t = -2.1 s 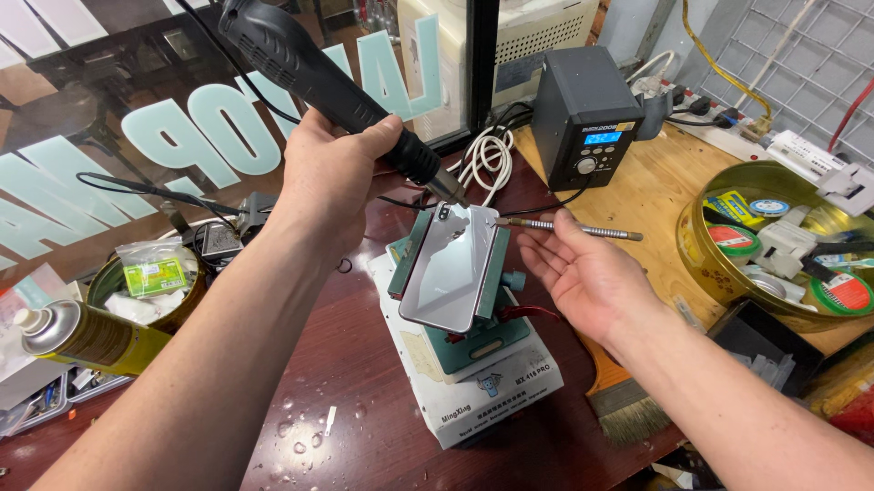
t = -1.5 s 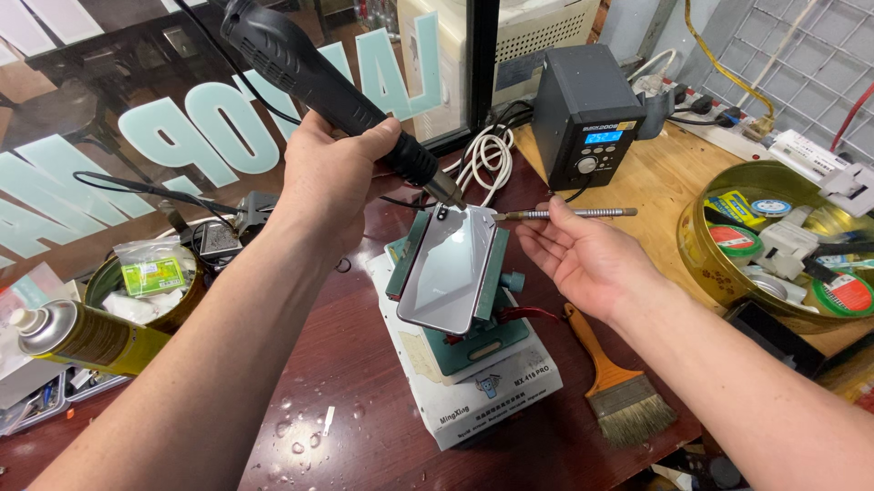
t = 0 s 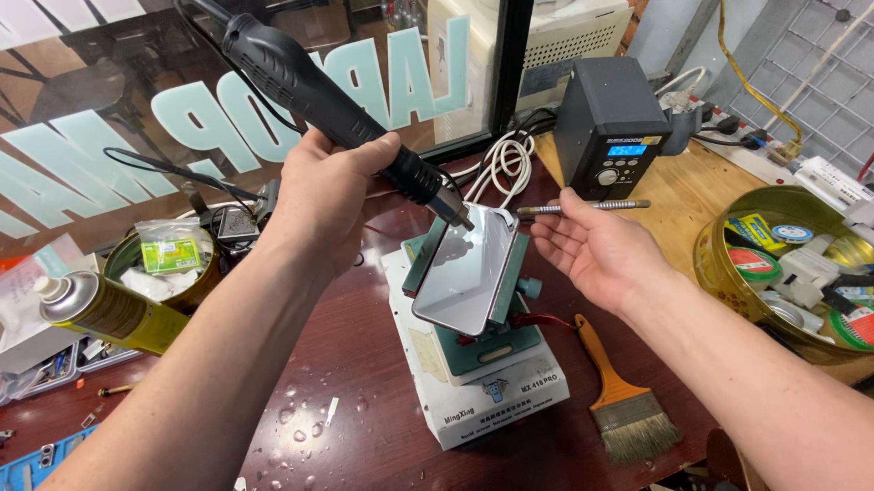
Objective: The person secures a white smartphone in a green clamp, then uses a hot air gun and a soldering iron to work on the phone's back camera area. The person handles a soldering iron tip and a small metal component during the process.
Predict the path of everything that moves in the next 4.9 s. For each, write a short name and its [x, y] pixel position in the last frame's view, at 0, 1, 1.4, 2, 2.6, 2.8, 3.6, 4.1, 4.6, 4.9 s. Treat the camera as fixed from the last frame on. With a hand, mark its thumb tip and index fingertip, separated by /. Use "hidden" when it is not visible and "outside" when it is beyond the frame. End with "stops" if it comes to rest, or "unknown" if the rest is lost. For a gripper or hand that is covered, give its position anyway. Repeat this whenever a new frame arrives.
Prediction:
black hot air gun: [339, 117] [354, 122] [311, 133] [327, 134] [327, 136] [329, 135] [344, 122] [295, 146] [348, 129] [373, 116]
slim metal blade tool: [580, 206] [587, 197] [542, 175] [598, 187] [586, 191] [583, 192] [550, 192] [633, 192] [572, 179] [572, 175]
left hand: [391, 136]/[380, 136] [413, 136]/[394, 134] [371, 143]/[356, 147] [385, 146]/[368, 149] [384, 150]/[371, 153] [384, 149]/[370, 155] [400, 138]/[383, 141] [332, 147]/[328, 154] [390, 137]/[379, 142] [418, 132]/[406, 130]
right hand: [568, 193]/[556, 207] [577, 182]/[568, 198] [540, 196]/[545, 205] [607, 163]/[590, 184] [589, 174]/[576, 190] [581, 173]/[573, 190] [555, 175]/[550, 191] [637, 176]/[631, 179] [582, 155]/[584, 172] [575, 155]/[581, 172]

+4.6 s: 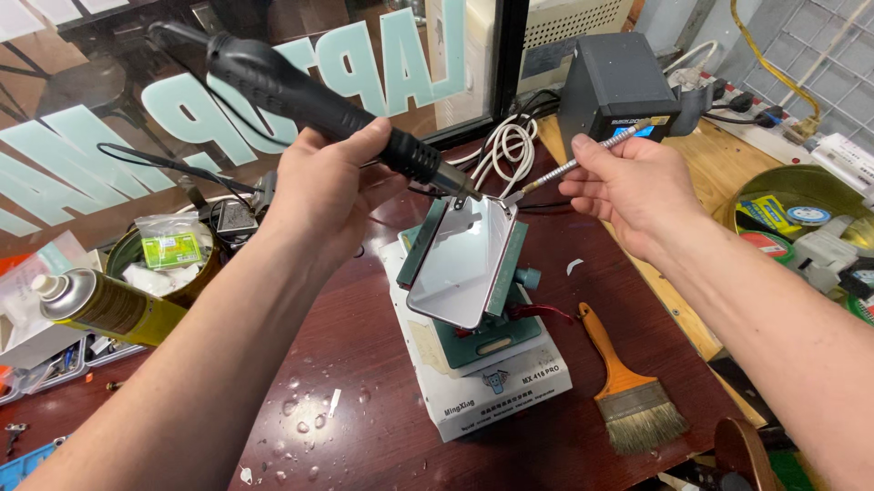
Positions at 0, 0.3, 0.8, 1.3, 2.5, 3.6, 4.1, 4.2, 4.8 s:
black hot air gun: [335, 117] [360, 103] [361, 107] [363, 104] [390, 78] [389, 67] [391, 65] [393, 68] [373, 82]
slim metal blade tool: [572, 165] [572, 161] [565, 166] [561, 168] [565, 170] [573, 175] [575, 178] [575, 179] [597, 165]
left hand: [378, 125]/[368, 131] [407, 119]/[396, 118] [410, 120]/[398, 120] [414, 123]/[401, 121] [438, 105]/[423, 94] [437, 101]/[419, 82] [444, 106]/[424, 87] [445, 107]/[425, 88] [431, 113]/[413, 106]
right hand: [582, 139]/[585, 158] [575, 140]/[582, 157] [565, 144]/[567, 155] [566, 147]/[567, 158] [568, 149]/[568, 163] [572, 153]/[577, 171] [572, 156]/[575, 174] [572, 157]/[577, 175] [605, 143]/[600, 157]

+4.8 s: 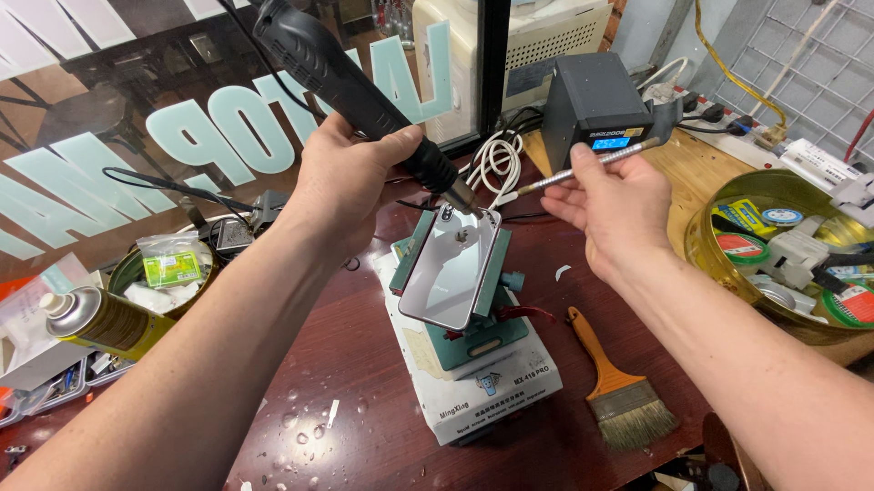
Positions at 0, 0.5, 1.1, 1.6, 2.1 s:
black hot air gun: [361, 104] [372, 113] [377, 112] [368, 110] [351, 110]
slim metal blade tool: [574, 172] [558, 195] [563, 200] stops
left hand: [414, 129]/[399, 124] [419, 138]/[404, 129] [421, 140]/[405, 130] [421, 147]/[404, 134] [403, 140]/[390, 130]
right hand: [579, 151]/[575, 165] [564, 173]/[567, 187] [565, 180]/[563, 193] stops

